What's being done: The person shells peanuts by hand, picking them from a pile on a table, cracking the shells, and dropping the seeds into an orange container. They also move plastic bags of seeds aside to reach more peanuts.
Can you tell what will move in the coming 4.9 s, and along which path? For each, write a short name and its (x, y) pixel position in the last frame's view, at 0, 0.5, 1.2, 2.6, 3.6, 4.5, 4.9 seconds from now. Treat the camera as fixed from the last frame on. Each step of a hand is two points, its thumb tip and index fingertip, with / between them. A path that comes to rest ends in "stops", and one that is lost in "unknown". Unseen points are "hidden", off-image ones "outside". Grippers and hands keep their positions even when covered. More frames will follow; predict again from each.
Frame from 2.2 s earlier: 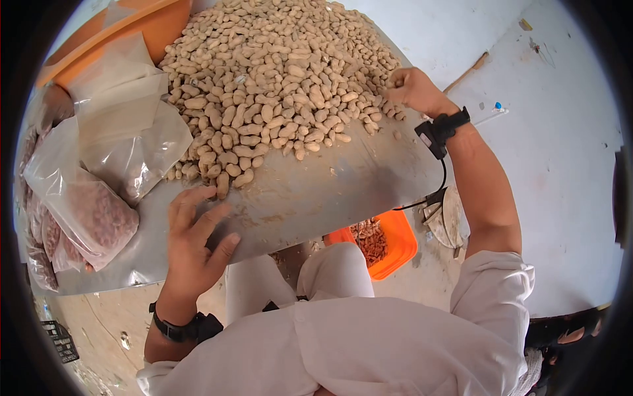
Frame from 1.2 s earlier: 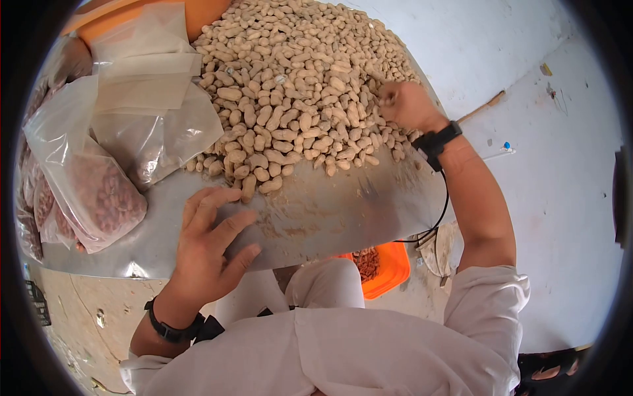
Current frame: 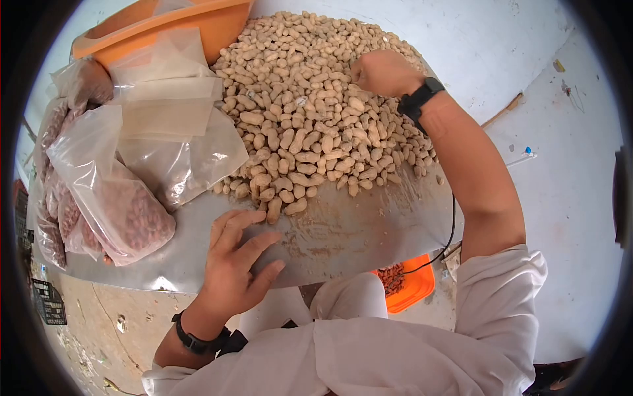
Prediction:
handful of unshelled peanuts: hidden hidden (424, 206) (377, 339) (367, 315) (374, 326) (383, 333)
peanut pod: hidden hidden hidden hidden (399, 316) (418, 312) (403, 307)
left hand: (275, 265)/(274, 238) (275, 265)/(273, 238) (275, 281)/(270, 249) (357, 301)/(395, 292) (369, 300)/(375, 287) (388, 322)/(381, 287) (403, 322)/(405, 300)
right hand: (360, 84)/(362, 79) (353, 89)/(354, 83) (424, 197)/(414, 194) (405, 343)/(413, 349) (411, 320)/(409, 314) (417, 317)/(410, 308) (404, 308)/(394, 307)

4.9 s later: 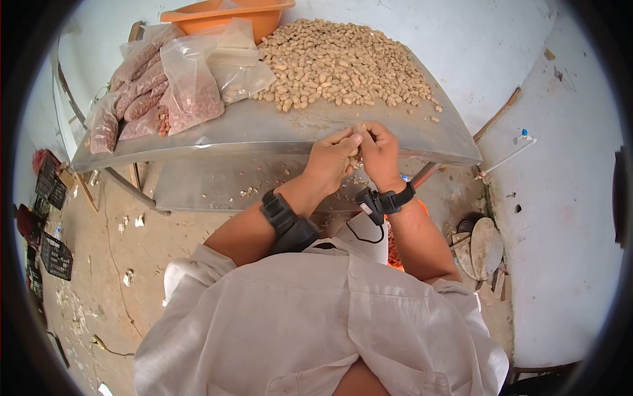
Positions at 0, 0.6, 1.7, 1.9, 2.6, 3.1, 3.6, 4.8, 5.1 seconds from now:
handful of unshelled peanuts: (351, 162) (340, 149) (349, 138) (352, 142) (353, 160) (353, 173) (339, 177) hidden hidden
peanut pod: (359, 130) (352, 122) (366, 132) (369, 135) (369, 159) hidden hidden hidden hidden
peanut pod: hidden hidden hidden hidden hidden hidden (341, 160) (344, 152) (352, 153)
left hand: (359, 136)/(363, 133) (350, 124)/(352, 128) (358, 142)/(361, 130) (361, 144)/(363, 133) (369, 169)/(370, 165) (356, 148)/(364, 154) (334, 142)/(350, 151) (344, 154)/(345, 155) (348, 154)/(351, 154)
right hand: (359, 128)/(354, 133) (350, 129)/(348, 124) (365, 134)/(362, 134) (369, 137)/(365, 137) (374, 163)/(371, 169) (417, 196)/(416, 199) (349, 162)/(345, 161) (349, 157)/(345, 161) (358, 155)/(348, 160)

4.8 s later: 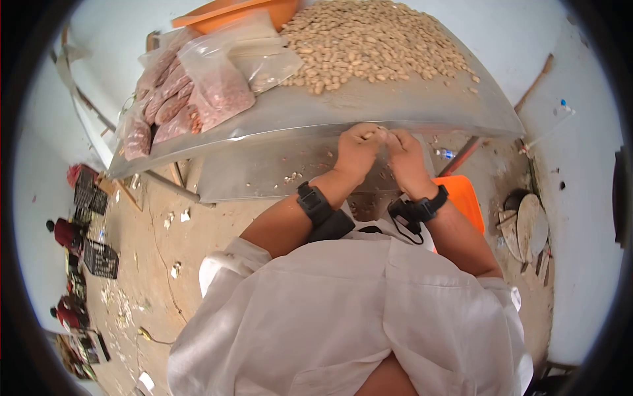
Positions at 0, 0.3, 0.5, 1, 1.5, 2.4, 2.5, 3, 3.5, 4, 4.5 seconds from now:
handful of unshelled peanuts: hidden hidden (376, 136) (380, 151) (383, 166) (381, 159) (382, 158) hidden hidden hidden hidden
peanut pod: (383, 131) (391, 131) (398, 129) (409, 138) (442, 156) hidden hidden hidden hidden hidden hidden
left hand: (383, 132)/(384, 133) (387, 133)/(390, 132) (394, 133)/(396, 130) (404, 142)/(411, 133) (396, 143)/(398, 141) (389, 137)/(395, 138) (390, 137)/(396, 137) (388, 137)/(393, 139) (391, 138)/(394, 146) (394, 126)/(397, 136) (394, 123)/(399, 132)
right hand: (387, 135)/(384, 140) (397, 133)/(387, 139) (404, 131)/(394, 136) (413, 134)/(409, 139) (442, 157)/(442, 167) (401, 140)/(395, 130) (398, 142)/(392, 131) (396, 145)/(390, 140) (396, 141)/(386, 142) (403, 127)/(389, 121) (407, 123)/(393, 115)

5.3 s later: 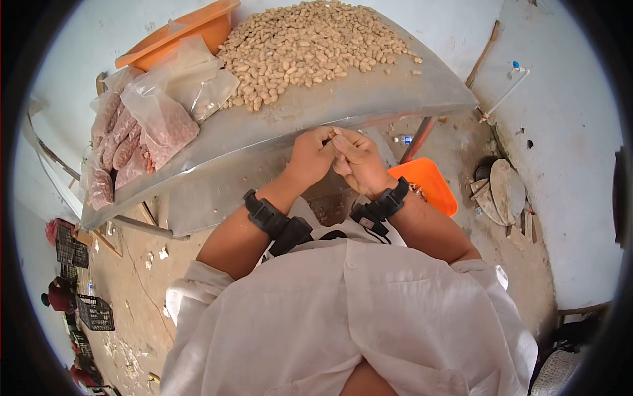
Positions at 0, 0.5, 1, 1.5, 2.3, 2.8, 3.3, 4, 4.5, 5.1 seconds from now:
handful of unshelled peanuts: hidden hidden hidden hidden (307, 160) (302, 168) (303, 169) (307, 169) (317, 169) (327, 169)
left hand: (337, 139)/(341, 139) (341, 147)/(337, 147) (337, 141)/(341, 147) (332, 145)/(336, 148) (301, 138)/(306, 140) (293, 146)/(300, 148) (295, 146)/(302, 149) (299, 146)/(305, 150) (337, 156)/(334, 155) (333, 149)/(337, 143)
right hand: (339, 136)/(325, 131) (344, 130)/(333, 140) (345, 126)/(327, 135) (331, 131)/(324, 144) (332, 130)/(331, 139) (352, 101)/(349, 96) (363, 118)/(361, 114) (339, 167)/(343, 166) (345, 143)/(333, 156) (341, 147)/(337, 155)

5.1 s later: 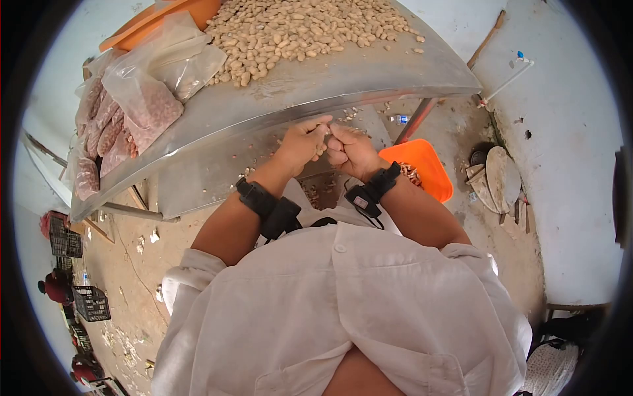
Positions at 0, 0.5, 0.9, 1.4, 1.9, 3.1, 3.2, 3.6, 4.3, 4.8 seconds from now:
handful of unshelled peanuts: (319, 149) (303, 153) (284, 170) (265, 178) (256, 174) (281, 161) (289, 163) (305, 161) (308, 162) (316, 161)
peanut pod: hidden hidden hidden hidden hidden (290, 152) (297, 152) (317, 143) (314, 138) (317, 133)
left hand: (326, 128)/(331, 122) (299, 129)/(312, 131) (277, 156)/(285, 151) (259, 165)/(267, 160) (252, 161)/(259, 158) (270, 141)/(289, 137) (279, 145)/(299, 141) (298, 137)/(315, 132) (311, 139)/(318, 138) (321, 139)/(326, 139)
right hand: (335, 126)/(331, 134) (437, 148)/(437, 152) (300, 75)/(294, 77) outside outside (292, 134)/(284, 123) (304, 150)/(297, 139) (318, 147)/(315, 140) (318, 140)/(311, 134) (321, 134)/(312, 129)

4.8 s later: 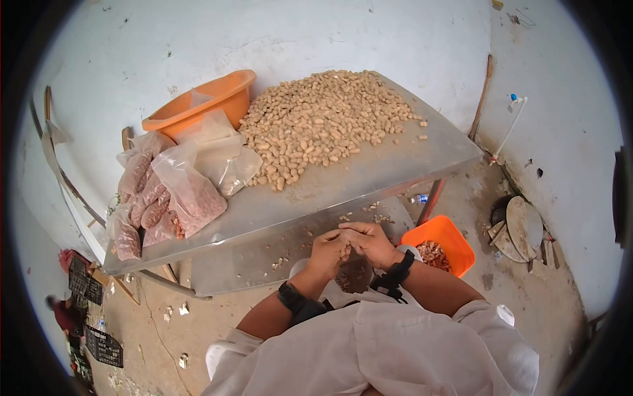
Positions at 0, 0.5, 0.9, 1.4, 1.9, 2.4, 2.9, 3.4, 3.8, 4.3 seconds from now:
peanut pod: (343, 231) (344, 217) (350, 218) (358, 225) hidden hidden hidden hidden hidden hidden
peanut pod: hidden hidden hidden hidden hidden (349, 240) (353, 234) (353, 241) (354, 232) (351, 225)
left hand: (347, 235)/(352, 235) (342, 219)/(351, 221) (348, 223)/(355, 221) (352, 236)/(356, 225) (337, 226)/(348, 225) (331, 217)/(351, 220) (351, 236)/(356, 239) (354, 244)/(354, 247) (353, 240)/(350, 244) (350, 234)/(354, 234)
right hand: (347, 232)/(339, 227) (350, 221)/(343, 217) (358, 215)/(348, 221) (361, 217)/(355, 226) (411, 212)/(412, 221) (360, 239)/(356, 234) (356, 232)/(352, 236) (355, 235)/(352, 240) (353, 229)/(350, 234) (363, 224)/(356, 225)

